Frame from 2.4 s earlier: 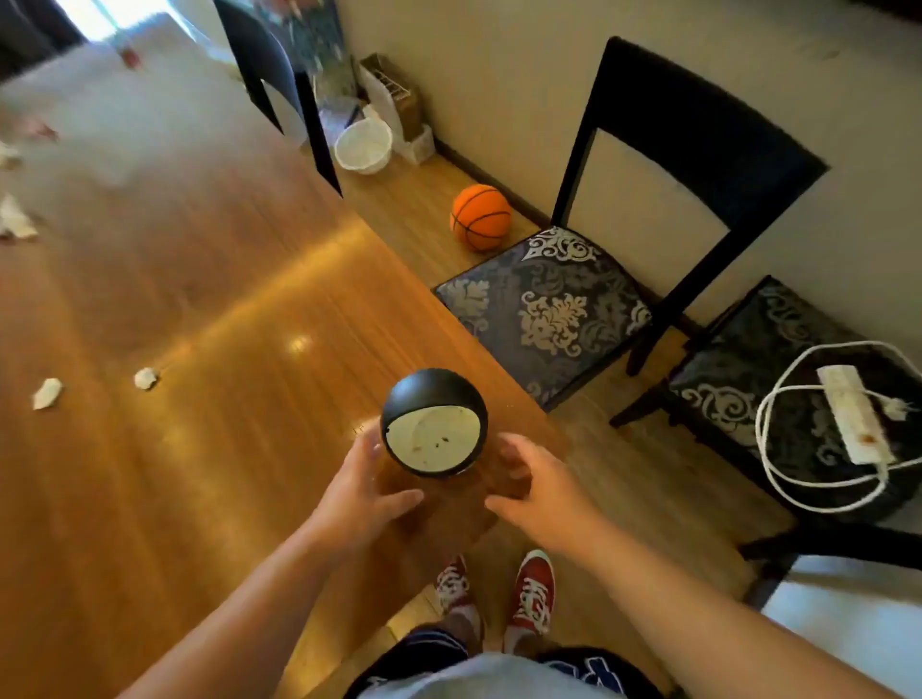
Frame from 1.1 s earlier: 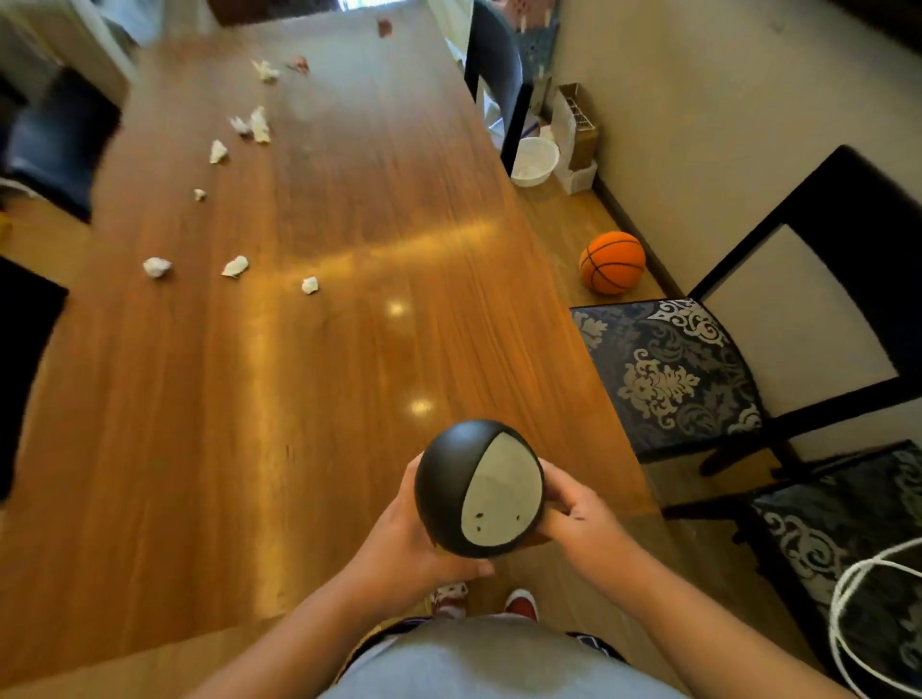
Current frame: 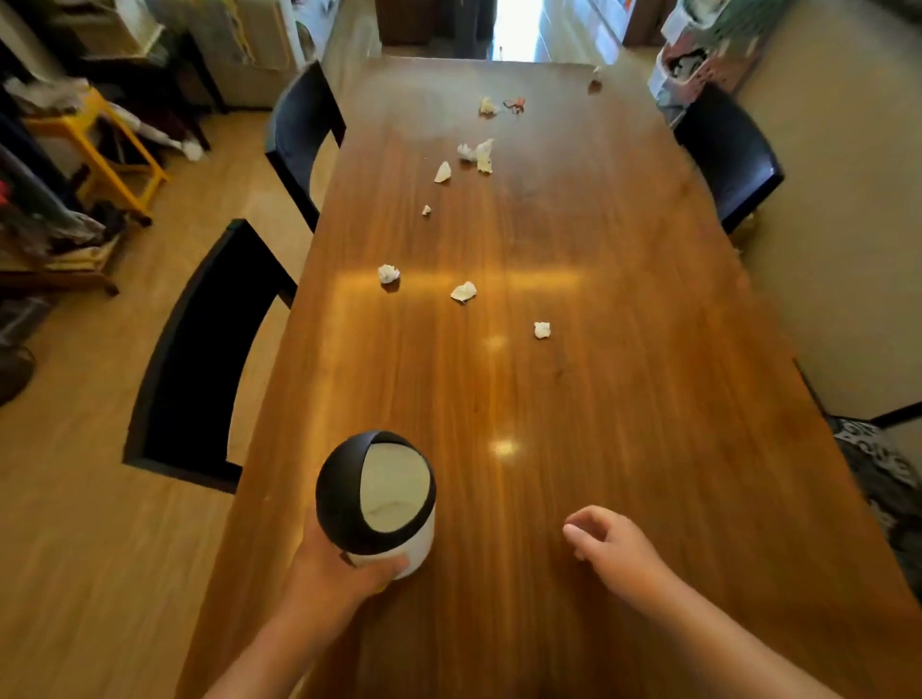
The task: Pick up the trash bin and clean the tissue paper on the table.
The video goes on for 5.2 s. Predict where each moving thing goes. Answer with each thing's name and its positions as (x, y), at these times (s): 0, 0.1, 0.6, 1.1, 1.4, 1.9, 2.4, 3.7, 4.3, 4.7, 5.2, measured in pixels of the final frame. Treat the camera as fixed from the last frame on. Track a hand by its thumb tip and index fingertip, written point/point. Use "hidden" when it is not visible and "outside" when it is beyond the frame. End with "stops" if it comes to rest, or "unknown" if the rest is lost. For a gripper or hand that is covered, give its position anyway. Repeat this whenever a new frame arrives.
small white trash bin with black domed lid: (377, 502) (366, 466) (373, 396) (373, 404) (358, 457) (325, 641) outside outside outside outside outside
small white tissue wad: (542, 330) (542, 330) (542, 330) (519, 370) (493, 479) (505, 461) hidden hidden hidden hidden hidden
left hand: (411, 568)/(350, 477) (391, 527)/(340, 438) (393, 443)/(346, 376) (393, 448)/(351, 385) (379, 514)/(334, 431) outside/(288, 605) outside outside outside outside outside
right hand: (564, 530)/(561, 530) (545, 490)/(542, 493) (534, 357)/(547, 339) (523, 362)/(522, 368) (486, 482)/(482, 465) (483, 480)/(483, 460) outside (102, 601)/(112, 600) outside (21, 358)/(29, 358) (122, 360)/(119, 363)

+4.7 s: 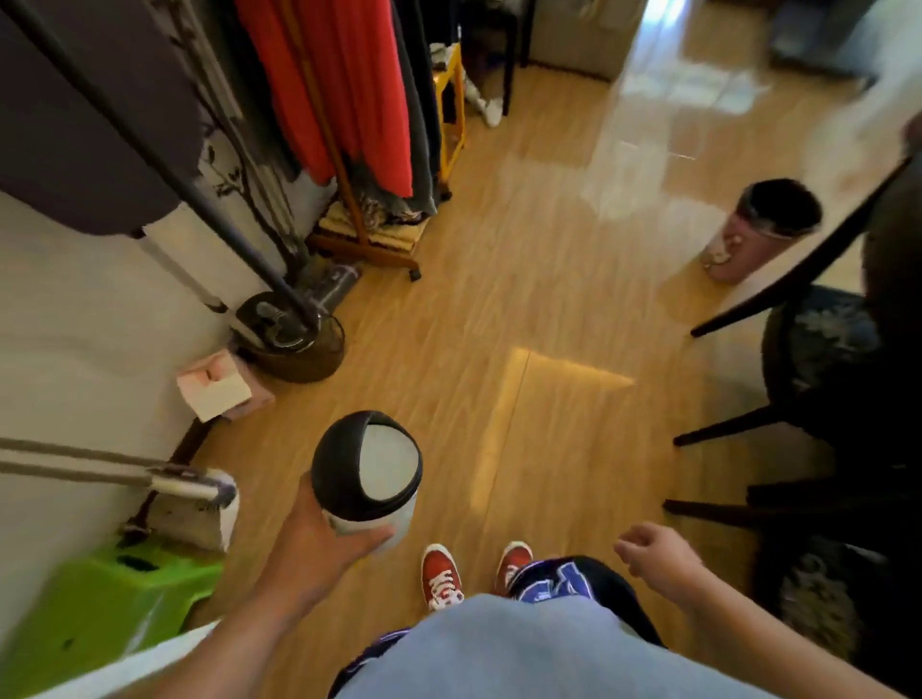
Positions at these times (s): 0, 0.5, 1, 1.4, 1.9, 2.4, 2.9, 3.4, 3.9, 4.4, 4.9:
small white trash bin with black domed lid: (367, 477) (582, 294) (623, 227) (777, 162) outside outside outside outside outside outside outside
left hand: (396, 533)/(344, 453) (581, 336)/(566, 272) (618, 259)/(617, 206) (757, 187)/(774, 152) outside outside outside outside outside outside outside
right hand: (609, 545)/(615, 545) (685, 558)/(690, 566) (747, 362)/(746, 365) (793, 366)/(790, 367) outside outside outside outside outside outside outside

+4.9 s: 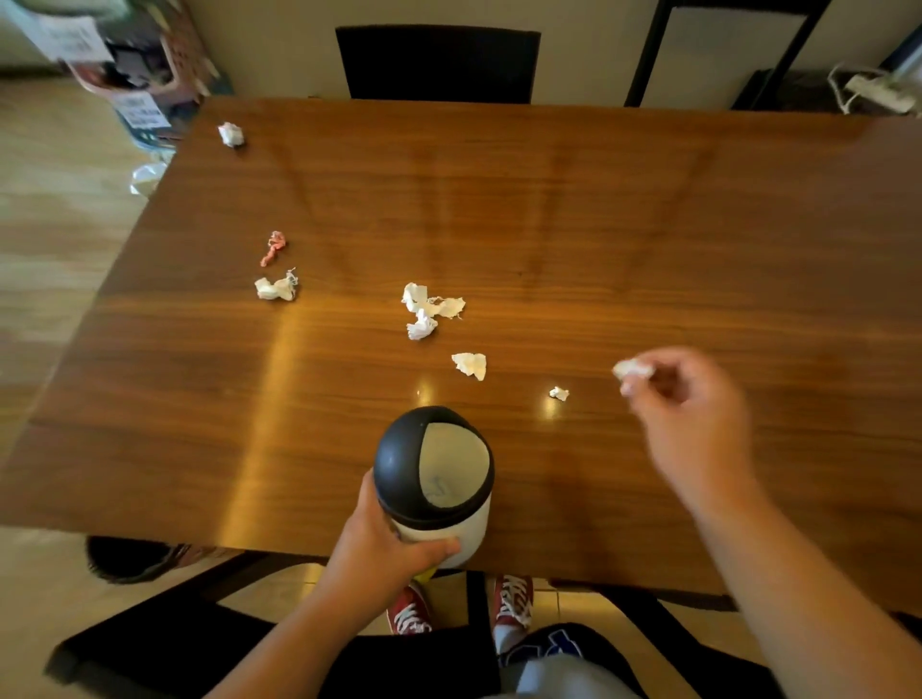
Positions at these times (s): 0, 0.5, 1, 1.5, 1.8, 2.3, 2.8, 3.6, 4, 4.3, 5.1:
small white trash bin with black domed lid: (434, 481) (389, 481) (324, 494) (296, 493) (287, 492) (273, 501) (290, 499) (357, 392) (375, 380) (366, 395) (318, 438)
tiny white tissue scrap: (559, 393) (559, 393) (557, 392) (477, 382) (456, 372) hidden hidden hidden hidden hidden hidden
flat torn white tissue piece: (471, 365) (471, 365) (471, 365) (471, 365) (463, 361) (436, 442) (353, 330) hidden hidden hidden hidden
crumpled white tissue wad: (421, 327) (421, 327) (421, 327) (421, 327) (421, 327) (421, 327) (421, 327) (421, 327) (413, 330) (441, 345) hidden
left hand: (461, 552)/(405, 457) (409, 553)/(362, 451) (348, 563)/(298, 471) (316, 561)/(274, 471) (311, 555)/(257, 469) (292, 569)/(249, 479) (298, 573)/(276, 470) (384, 439)/(334, 375) (410, 421)/(349, 372) (401, 440)/(340, 383) (351, 492)/(287, 419)
right hand: (625, 372)/(626, 364) (451, 466)/(442, 441) (546, 402)/(555, 376) (478, 388)/(476, 383) (459, 371)/(457, 368) (430, 446)/(419, 445) (322, 331)/(297, 307) (443, 342)/(455, 336) (411, 329)/(420, 326) (439, 348)/(439, 349) (364, 394)/(368, 352)

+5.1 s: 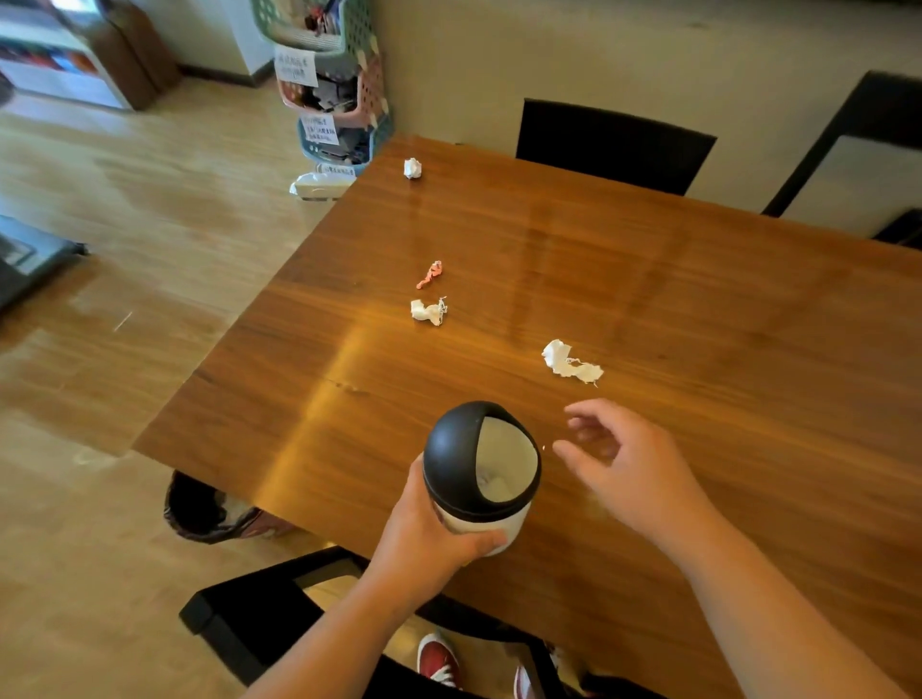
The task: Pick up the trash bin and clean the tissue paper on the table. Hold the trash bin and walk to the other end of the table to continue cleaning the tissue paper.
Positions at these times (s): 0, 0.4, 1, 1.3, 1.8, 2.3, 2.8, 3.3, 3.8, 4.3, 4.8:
small white trash bin with black domed lid: (483, 473) (494, 443) (494, 430) (467, 447) (452, 519) (493, 595) outside outside outside outside outside
long torn white tissue: (571, 363) (571, 363) (554, 344) (544, 374) (577, 546) (509, 581) hidden hidden hidden hidden hidden
left hand: (509, 537)/(453, 445) (522, 504)/(464, 418) (527, 482)/(469, 407) (500, 500)/(439, 425) (483, 593)/(423, 488) outside/(452, 544) outside outside outside outside outside
right hand: (553, 447)/(555, 406) (572, 375)/(589, 382) (539, 347)/(559, 341) (549, 375)/(543, 374) (588, 543)/(572, 537) (547, 635)/(523, 608) outside outside outside (58, 690)/(67, 690) outside

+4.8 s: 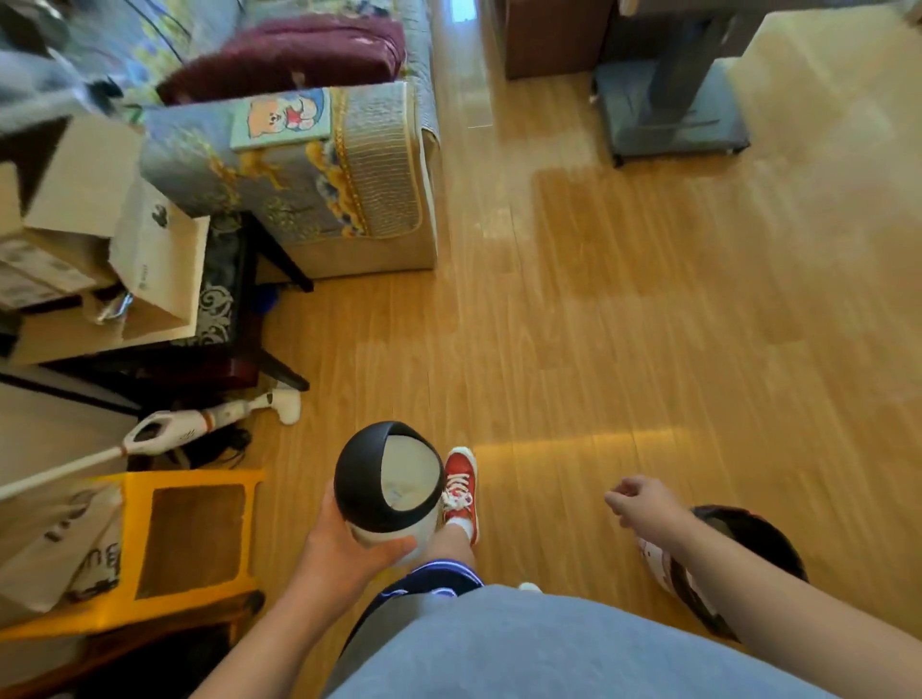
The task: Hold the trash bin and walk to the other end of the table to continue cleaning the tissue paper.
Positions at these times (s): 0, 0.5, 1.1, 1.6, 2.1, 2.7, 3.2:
small white trash bin with black domed lid: (389, 487) (510, 253) (670, 155) (757, 75) outside outside outside
left hand: (415, 544)/(366, 461) (509, 305)/(496, 228) (675, 185)/(654, 143) (749, 101)/(749, 65) outside outside outside
right hand: (603, 495)/(610, 494) (663, 456)/(664, 468) (765, 379)/(768, 386) (839, 274)/(834, 279) (895, 363)/(901, 352) outside outside

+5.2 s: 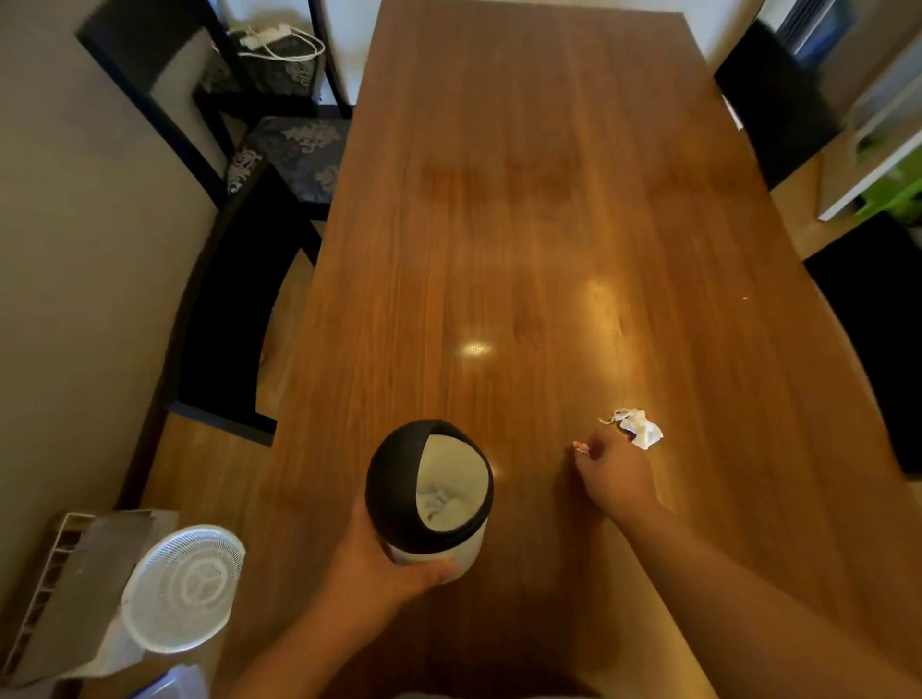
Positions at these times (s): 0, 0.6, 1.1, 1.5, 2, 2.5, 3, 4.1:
small white trash bin with black domed lid: (431, 497) (557, 501) (553, 505) (533, 514) (557, 513) (638, 512) (610, 563) (165, 659)
twisted pink tissue scrap: (582, 448) outside (564, 514) (546, 521) (571, 522) (652, 520) (623, 568) (182, 664)
frayed crumpled white tissue: (637, 427) (637, 427) (637, 427) (622, 425) (670, 479) outside hidden hidden
crumpled white tissue ball: hidden (374, 582) (374, 582) (374, 582) (374, 582) (374, 582) (374, 582) (369, 604)
left hand: (463, 579)/(409, 477) (589, 577)/(526, 473) (589, 577)/(518, 475) (570, 589)/(506, 488) (595, 591)/(523, 488) (676, 586)/(600, 479) (654, 634)/(571, 526) outside/(119, 646)
right hand: (581, 447)/(585, 456) outside (660, 442)/(654, 409) (635, 439)/(604, 403) (663, 477)/(660, 478) outside (687, 565)/(679, 550) (355, 620)/(357, 578)

